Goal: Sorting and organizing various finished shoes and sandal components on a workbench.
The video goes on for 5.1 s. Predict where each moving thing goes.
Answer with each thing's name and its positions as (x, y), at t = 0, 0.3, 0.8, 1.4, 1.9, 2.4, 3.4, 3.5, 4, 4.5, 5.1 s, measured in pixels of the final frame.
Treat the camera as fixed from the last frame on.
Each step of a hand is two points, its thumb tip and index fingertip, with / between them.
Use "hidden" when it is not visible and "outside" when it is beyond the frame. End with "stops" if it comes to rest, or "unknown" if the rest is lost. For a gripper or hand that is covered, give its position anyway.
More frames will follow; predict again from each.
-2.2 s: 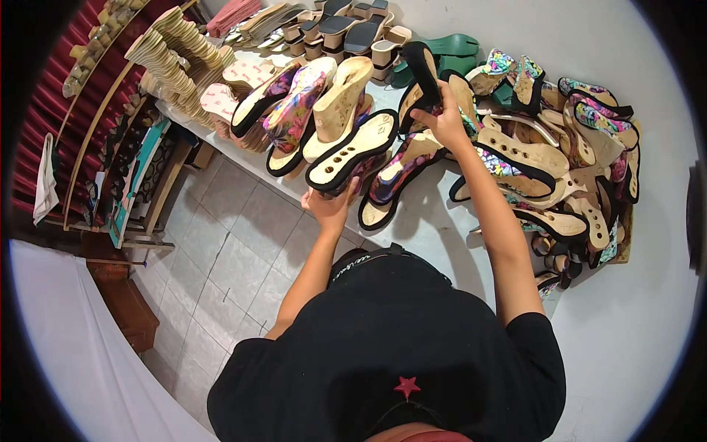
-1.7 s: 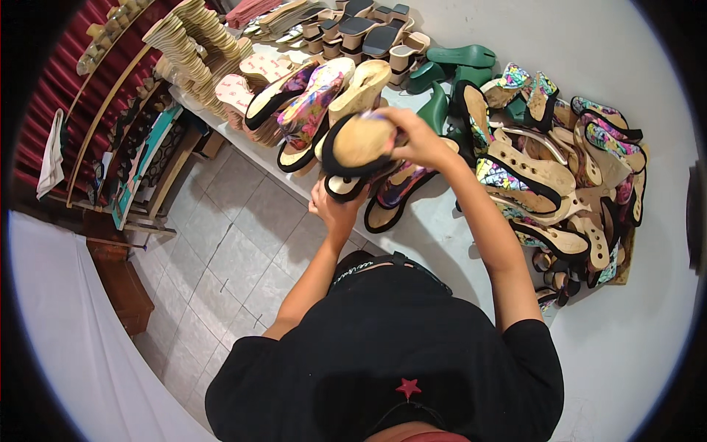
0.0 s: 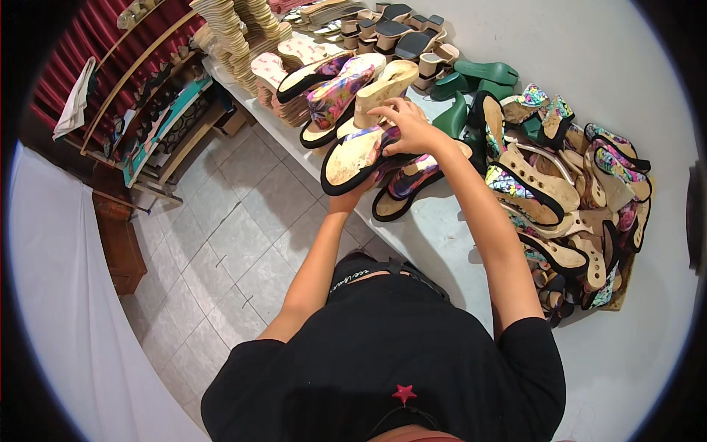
black-trimmed purple floral wedge with drilled sole: (381, 164) (383, 164) (410, 143) stops
pink floral wooden wedge: hidden hidden hidden hidden hidden (625, 213) (591, 198) (593, 202) (599, 226) (596, 208) (524, 160)
black-trimmed turquoise patterned wedge: (523, 194) (523, 194) (523, 194) (523, 194) (519, 191) (530, 202) (524, 209) (525, 206) (495, 233) stops
left hand: (378, 174)/(368, 152) (375, 183)/(366, 158) (391, 235)/(382, 235) (476, 211)/(486, 195) (539, 215)/(548, 194) (537, 205)/(541, 191) (534, 208)/(533, 199) (538, 203)/(537, 195) (526, 192)/(527, 170) (565, 206)/(562, 194) (531, 167)/(538, 174)
right hand: (390, 152)/(373, 111) (402, 155)/(395, 99) (437, 161)/(460, 141) (545, 231)/(561, 228) (558, 229)/(575, 220) (573, 188)/(595, 193) (608, 200)/(616, 212) (613, 204)/(619, 216) (627, 229)/(632, 234) (616, 244)/(625, 242) (624, 231)/(636, 236)

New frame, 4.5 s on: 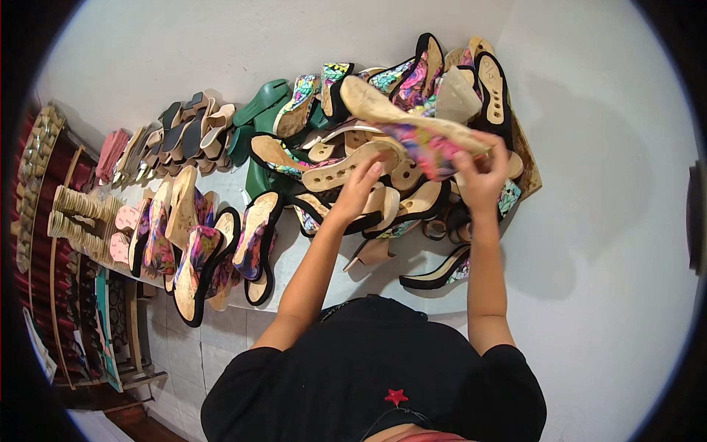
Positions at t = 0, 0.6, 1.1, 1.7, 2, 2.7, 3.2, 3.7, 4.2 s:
pink floral wooden wedge: (420, 130) (319, 159) (338, 166) (348, 168) (343, 171) (333, 170) (346, 173) (330, 170) (301, 182)
white-edged rose and blue floral wedge: hidden hidden hidden hidden hidden (472, 91) (472, 91) (437, 86) (357, 171)
plain wooden wedge with white edge: (455, 97) (455, 97) (455, 97) (445, 120) (433, 94) (367, 92) stops
black-trimmed multicolour patterned wedge: (428, 72) (428, 72) (428, 72) (428, 72) (428, 72) (428, 72) (438, 102) (424, 133) (424, 133)
left hand: (378, 166)/(378, 151) (315, 169)/(336, 161) (321, 173)/(344, 167) (333, 177)/(338, 169) (319, 179)/(323, 170) (315, 181)/(320, 170) (327, 184)/(335, 173) (315, 182)/(328, 171) (287, 201)/(286, 189)
right hand: (455, 153)/(469, 136) (472, 119)/(493, 108) (493, 111)/(499, 121) (447, 116)/(462, 125) (428, 89)/(452, 82) (424, 147)/(416, 143) (430, 152)/(415, 140) (442, 112)/(442, 88) (350, 157)/(336, 160)

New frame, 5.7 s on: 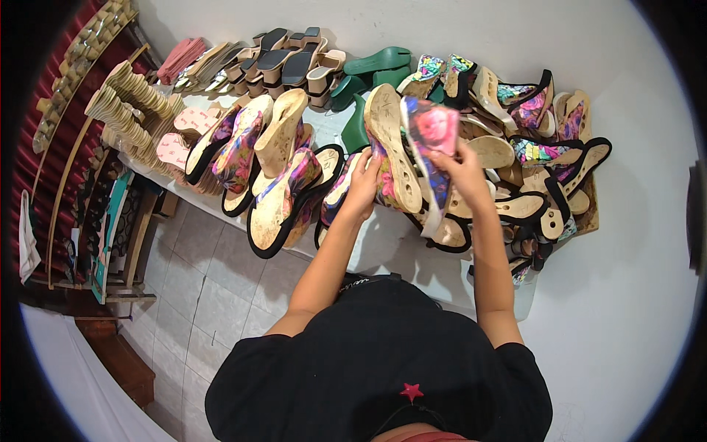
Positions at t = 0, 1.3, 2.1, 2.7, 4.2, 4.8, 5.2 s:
pink floral wooden wedge: (391, 149) (383, 133) (394, 119) (348, 177) (364, 166) (364, 153) (367, 153)
white-edged rose and blue floral wedge: (433, 155) (430, 152) (418, 179) (375, 186) (332, 183) (331, 194) (329, 192)
left hand: (379, 156)/(379, 148) (379, 149)/(373, 133) (386, 156)/(399, 147) (345, 206)/(339, 194) (340, 223)/(331, 217) (344, 222)/(342, 203) (343, 228)/(338, 213)
right hand: (433, 155)/(436, 144) (433, 151)/(451, 132) (423, 138)/(429, 137) (402, 137)/(373, 147) (365, 144)/(350, 152) (355, 148)/(349, 163) (351, 151)/(347, 162)

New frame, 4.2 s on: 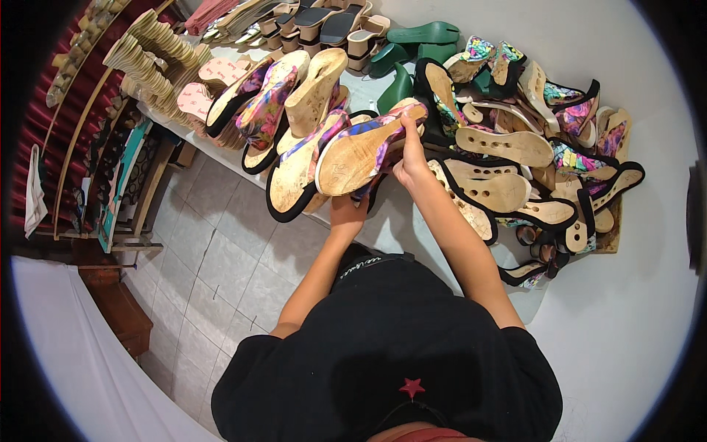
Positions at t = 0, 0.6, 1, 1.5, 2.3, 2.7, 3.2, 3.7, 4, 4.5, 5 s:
pink floral wooden wedge: (400, 138) (403, 125) (406, 125) (409, 125) (403, 133) stops
black-trimmed turquoise patterned wedge: (464, 207) (464, 207) (464, 207) (464, 207) (462, 205) (454, 204) (436, 212) (479, 175) (490, 96) (463, 50) (450, 43)
white-edged floral wedge with drilled sole: (488, 186) (488, 186) (488, 186) (488, 186) (494, 182) (551, 180) (582, 121) (568, 133) (571, 132) (581, 123) (530, 60)
left hand: (365, 194)/(356, 185) (370, 193)/(371, 173) (368, 200)/(365, 183) (370, 220)/(360, 215) (453, 206)/(445, 206) (433, 197)/(437, 198) (418, 202)/(419, 200) (455, 179)/(449, 155) (480, 113)/(463, 82) (478, 52)/(461, 33) (453, 68)/(430, 48)
right hand: (405, 115)/(386, 122) (393, 119)/(382, 132) (389, 120)/(381, 132) (401, 129)/(396, 145) (509, 188)/(537, 178) (569, 177)/(583, 175) (602, 134)/(614, 142) (596, 145)/(599, 142) (604, 152)/(600, 149) (598, 149)/(603, 147) (536, 74)/(555, 67)

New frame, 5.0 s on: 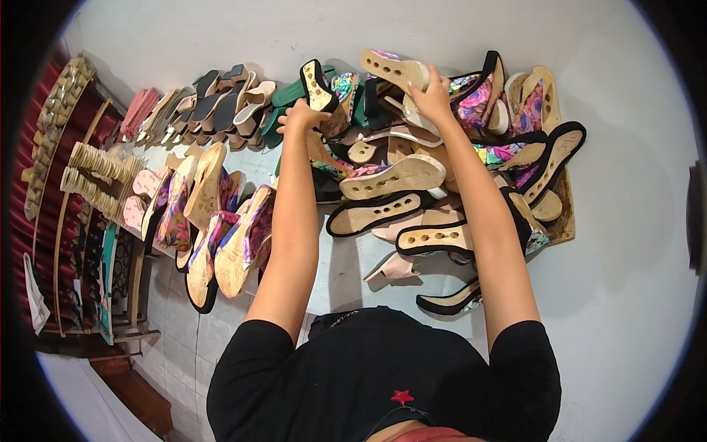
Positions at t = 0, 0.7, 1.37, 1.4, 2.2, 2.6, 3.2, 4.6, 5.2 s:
white-edged floral wedge with drilled sole: (395, 71) (381, 70) stops
red floral wooden wedge with drilled sole: (392, 179) (392, 179) (390, 176) (391, 174) (443, 150) (445, 170) (486, 176) (334, 264) (316, 271)
black-trimmed turquoise patterned wedge: (326, 155) (327, 103) (326, 78) stops
pale pink heeled mule: (392, 267) (392, 267) (392, 267) (392, 267) (392, 267) (392, 267) (392, 267) (387, 268) (376, 261)
left hand: (329, 113)/(307, 101) (328, 90)/(313, 70) (319, 74)/(294, 68) (318, 77)/(293, 71) (364, 215)/(351, 184) (374, 228)/(369, 193) (373, 231)/(366, 196) (329, 266)/(323, 243) (318, 259)/(308, 239)
right hand: (409, 81)/(432, 61) (416, 106)/(432, 89) (414, 164)/(430, 147) (416, 163)/(431, 147) (493, 176)/(489, 173) (496, 202)/(493, 196) (523, 223)/(517, 213) (393, 264)/(392, 256) (374, 255)/(377, 238)

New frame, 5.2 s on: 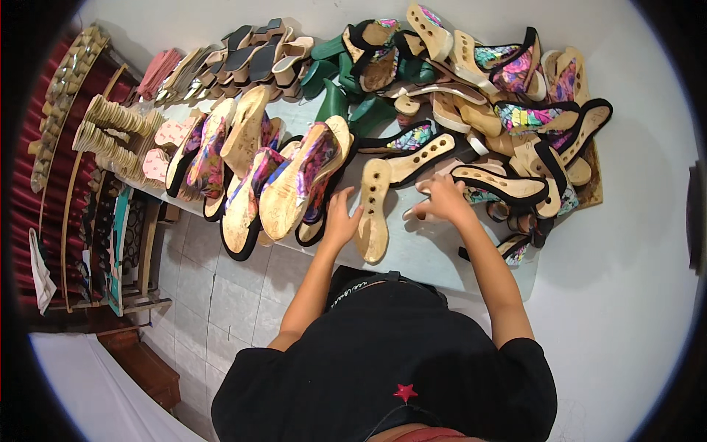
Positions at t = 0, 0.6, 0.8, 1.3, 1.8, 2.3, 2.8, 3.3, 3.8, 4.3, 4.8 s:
red floral wooden wedge with drilled sole: (373, 210) (359, 202) (360, 201) (368, 204) (389, 218) stops
black-trimmed turquoise wedge with drilled sole: (498, 185) (498, 185) (498, 185) (498, 185) (500, 197) (508, 225) (475, 228) (472, 226) (472, 226) (472, 226) hidden
pale pink heeled mule: (425, 209) (430, 210) (430, 210) (430, 210) (435, 211) (435, 213) (414, 195) (408, 176) (399, 185) (312, 244) (143, 244)
pale pink heeled mule: (454, 176) (454, 176) (454, 176) (454, 176) (454, 176) (454, 176) (454, 176) (459, 177) (499, 173) (504, 144) (307, 140)
left hand: (361, 207)/(351, 187) (374, 193)/(356, 165) (374, 194)/(360, 167) (382, 204)/(368, 172) (421, 218)/(421, 193) (418, 208)/(419, 196) (380, 191)/(381, 176) (366, 186)/(369, 179) (365, 206)/(363, 195) (264, 254)/(268, 221) (143, 264)/(143, 243)
right hand: (418, 206)/(421, 189) (397, 144)/(389, 138) (407, 142)/(399, 137) (406, 146)/(403, 139) (478, 204)/(486, 180) (484, 234)/(497, 192) (460, 235)/(452, 209) (483, 182)/(481, 164) (524, 204)/(529, 193) (508, 205)/(498, 181) (355, 197)/(344, 173)

